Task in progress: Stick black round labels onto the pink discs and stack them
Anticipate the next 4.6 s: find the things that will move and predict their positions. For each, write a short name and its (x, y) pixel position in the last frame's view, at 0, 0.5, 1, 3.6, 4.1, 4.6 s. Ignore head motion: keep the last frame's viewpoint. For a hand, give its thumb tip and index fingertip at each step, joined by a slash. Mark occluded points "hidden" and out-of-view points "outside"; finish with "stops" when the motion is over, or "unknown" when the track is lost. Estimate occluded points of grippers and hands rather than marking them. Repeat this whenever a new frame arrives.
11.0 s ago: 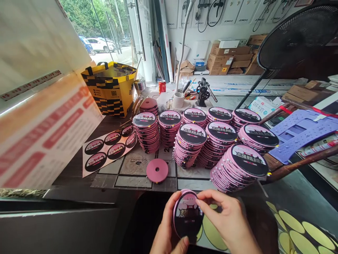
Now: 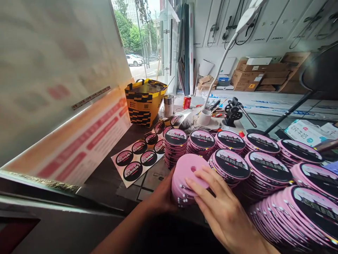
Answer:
sheet of round black labels: (142, 155) (142, 155) (142, 155) hidden hidden outside
left hand: (185, 210)/(181, 168) (174, 205)/(184, 171) (174, 199)/(179, 169) unknown
right hand: (203, 195)/(187, 180) (189, 190)/(180, 174) (194, 196)/(189, 179) (231, 152)/(220, 151) unknown

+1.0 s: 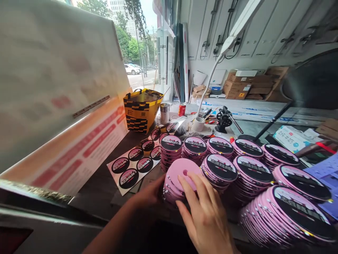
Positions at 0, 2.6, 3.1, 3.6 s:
stack of plain pink discs: (181, 183) (188, 181) stops
sheet of round black labels: (138, 160) hidden hidden outside
right hand: (187, 199)/(183, 183) (218, 156)/(210, 156) unknown

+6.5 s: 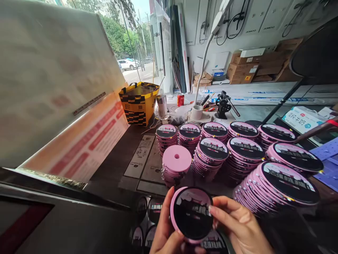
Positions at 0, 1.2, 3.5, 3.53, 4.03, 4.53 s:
pink disc: (189, 214) (194, 228) (211, 194) stops
round black and pink label: (193, 213) (196, 232) (211, 193) stops
round black and pink label: (214, 241) (214, 241) (214, 241) (214, 241) (214, 241) (263, 250)
left hand: (189, 230)/(172, 193) outside/(179, 205) (203, 252)/(212, 224) outside/(214, 225) (237, 245)/(237, 219) (242, 239)/(244, 226)
right hand: (208, 206)/(208, 203) (210, 225)/(211, 226) (227, 202)/(225, 192) (229, 206)/(228, 194) (249, 247)/(244, 234) (249, 236)/(244, 232)

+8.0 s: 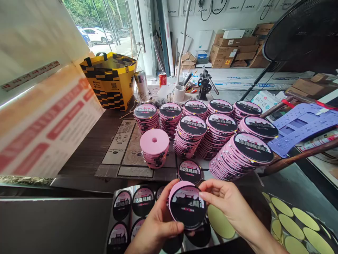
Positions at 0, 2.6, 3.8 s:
pink disc: (185, 203) (187, 170) (187, 170)
round black and pink label: (188, 207) (187, 169) (187, 169)
right hand: (197, 194)/(197, 193) (214, 190)/(210, 186) unknown

